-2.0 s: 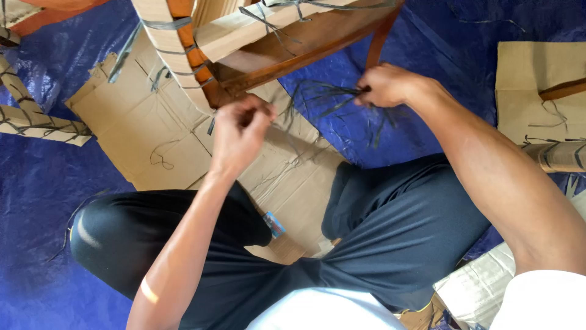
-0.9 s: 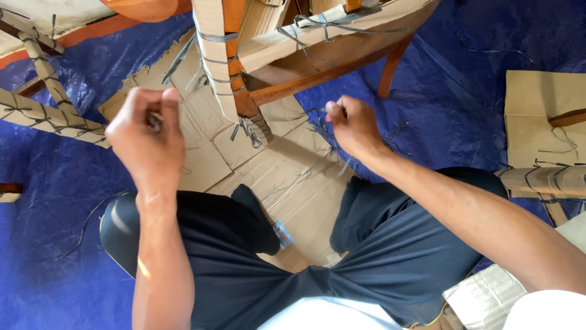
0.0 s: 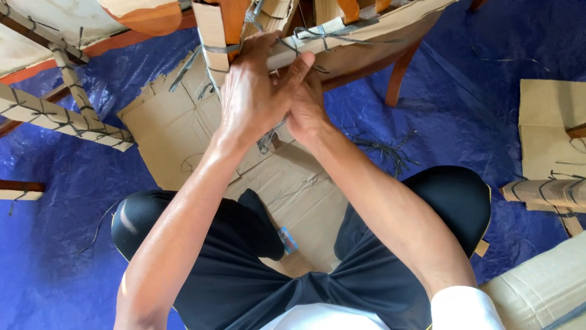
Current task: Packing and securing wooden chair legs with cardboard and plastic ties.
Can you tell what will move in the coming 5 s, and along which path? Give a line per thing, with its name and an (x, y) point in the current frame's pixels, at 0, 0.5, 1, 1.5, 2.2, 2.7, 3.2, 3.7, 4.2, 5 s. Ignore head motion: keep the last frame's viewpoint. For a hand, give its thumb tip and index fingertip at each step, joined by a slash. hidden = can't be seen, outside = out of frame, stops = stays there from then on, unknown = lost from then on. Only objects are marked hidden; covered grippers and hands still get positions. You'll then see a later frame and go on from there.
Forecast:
dark plastic tie strip: (225, 83) (259, 60) (256, 71) (248, 66) (278, 79) (274, 73) (276, 75) (268, 62) (267, 58) (254, 68)
left hand: (308, 60)/(272, 33) (263, 77)/(271, 52) (270, 93)/(270, 78) (256, 101)/(260, 88) (249, 90)/(256, 54) (265, 77)/(268, 51) (269, 85)/(273, 61) (265, 83)/(258, 83) (265, 108)/(262, 103) (244, 85)/(236, 95)
right hand: (279, 61)/(278, 57) (282, 91)/(277, 82) (285, 90)/(274, 78) (273, 67)/(266, 62) (280, 74)/(273, 77) (279, 68)/(286, 67) (278, 75)/(285, 70) (289, 48)/(284, 54) (261, 17)/(267, 15) (262, 67)/(260, 62)

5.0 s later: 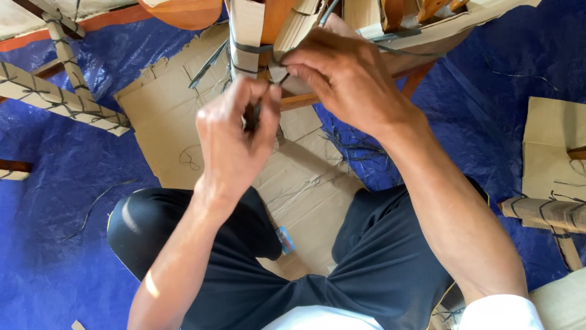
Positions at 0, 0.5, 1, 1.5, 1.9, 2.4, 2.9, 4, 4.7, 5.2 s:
bundle of dark plastic ties: (359, 148) (359, 148) (359, 148) (359, 148) (359, 148) (359, 148) (359, 148) (381, 116) (358, 137) (373, 129)
dark plastic tie strip: (282, 72) (289, 69) (294, 66) (296, 61) (300, 66) (300, 62) (246, 51) stops
left hand: (274, 90)/(265, 100) (271, 69)/(279, 52) (295, 78)/(297, 61) (297, 68)/(285, 66) (287, 68)/(295, 47) (274, 79)/(271, 76) (268, 145)/(267, 135) (240, 115)/(204, 98) (252, 134)/(235, 129) (337, 112)/(344, 99)
right hand: (293, 72)/(291, 66) (301, 77)/(295, 72) (303, 71)/(301, 67) (305, 59)/(310, 50) (303, 64)/(311, 57) (325, 45)/(332, 50) (378, 128)/(391, 114) (383, 123)/(390, 120) (348, 129)/(349, 127) (376, 129)/(376, 128)

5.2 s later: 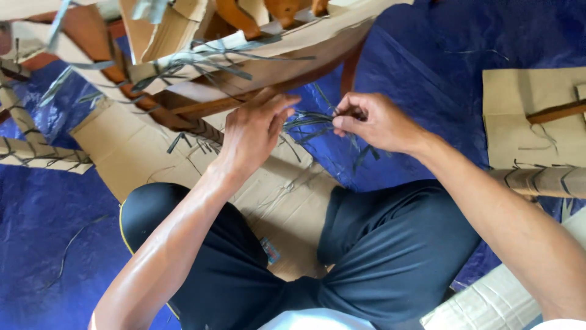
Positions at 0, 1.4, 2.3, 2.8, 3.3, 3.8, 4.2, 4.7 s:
bundle of dark plastic ties: (325, 124) hidden (413, 128) stops
dark plastic tie strip: hidden (281, 114) (336, 64) (336, 69) (343, 30) outside outside outside
left hand: (291, 112)/(295, 99) (262, 118)/(264, 113) (317, 40)/(325, 5) (310, 24)/outside (307, 2)/outside (311, 6)/outside (369, 3)/outside outside
right hand: (334, 123)/(335, 122) (306, 118)/(303, 92) (350, 19)/(342, 38) (356, 5)/(341, 20) (331, 32)/(321, 29) outside outside outside

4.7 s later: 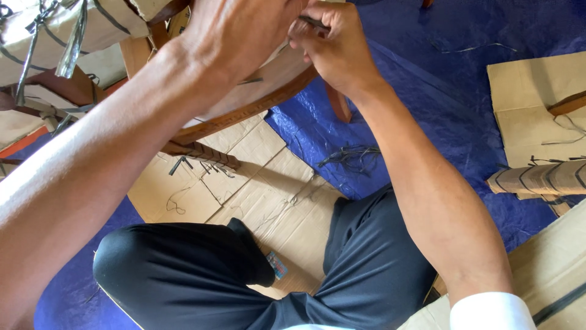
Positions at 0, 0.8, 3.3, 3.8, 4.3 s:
dark plastic tie strip: (309, 21) (301, 13) (310, 36) hidden hidden
left hand: (293, 6)/(285, 8) (291, 22)/(283, 22) unknown
right hand: (293, 30)/(289, 35) (285, 22)/(277, 19) (309, 48)/(305, 52) (311, 20)/(312, 24) (307, 16)/(300, 22)

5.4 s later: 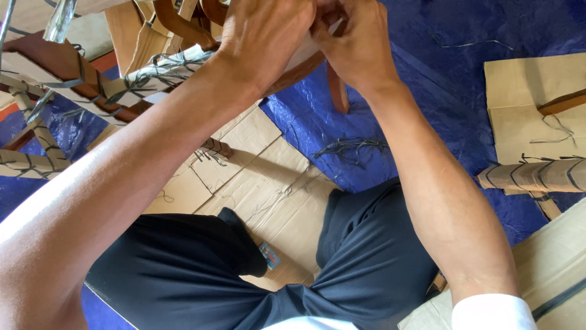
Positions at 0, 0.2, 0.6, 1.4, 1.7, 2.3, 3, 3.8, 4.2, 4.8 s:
bundle of dark plastic ties: (353, 148) (353, 148) (353, 148) (353, 148) (353, 148) (353, 148) (330, 126) (344, 105) (349, 106) (349, 131)
dark plastic tie strip: hidden hidden hidden hidden hidden hidden hidden (259, 97) (243, 59) (223, 142)
right hand: (320, 21)/(315, 8) (322, 15)/(317, 1) (311, 20)/(309, 21) (330, 4)/(331, 9) (327, 45)/(327, 52) (372, 143)/(376, 123) (339, 129)/(347, 129) (355, 104)/(358, 106) (364, 101)/(370, 104) (315, 107)/(316, 81)

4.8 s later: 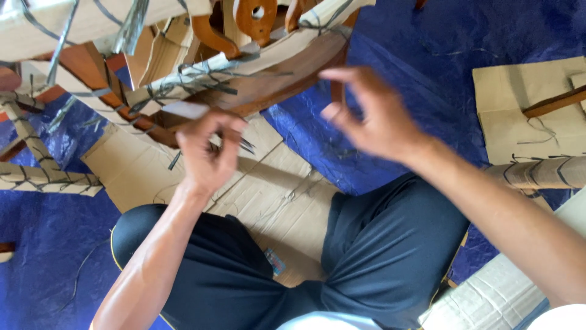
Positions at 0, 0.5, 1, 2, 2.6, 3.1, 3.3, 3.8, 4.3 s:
bundle of dark plastic ties: (355, 131) (359, 154) stops
dark plastic tie strip: (240, 140) (379, 43) (328, 23) (322, 52) (328, 47) (336, 40) (369, 4) (355, 16) (335, 4)
left hand: (231, 117)/(233, 121) (322, 65)/(325, 38) (303, 60)/(318, 42) (312, 23)/outside (326, 31)/outside outside outside (351, 7)/(362, 1) outside
right hand: (329, 106)/(329, 81) (378, 66)/(368, 72) (326, 43)/(321, 47) (316, 39)/(310, 31) (339, 22)/(342, 11) (345, 24)/(333, 20) (344, 0)/(336, 8) outside (333, 10)/(331, 19)

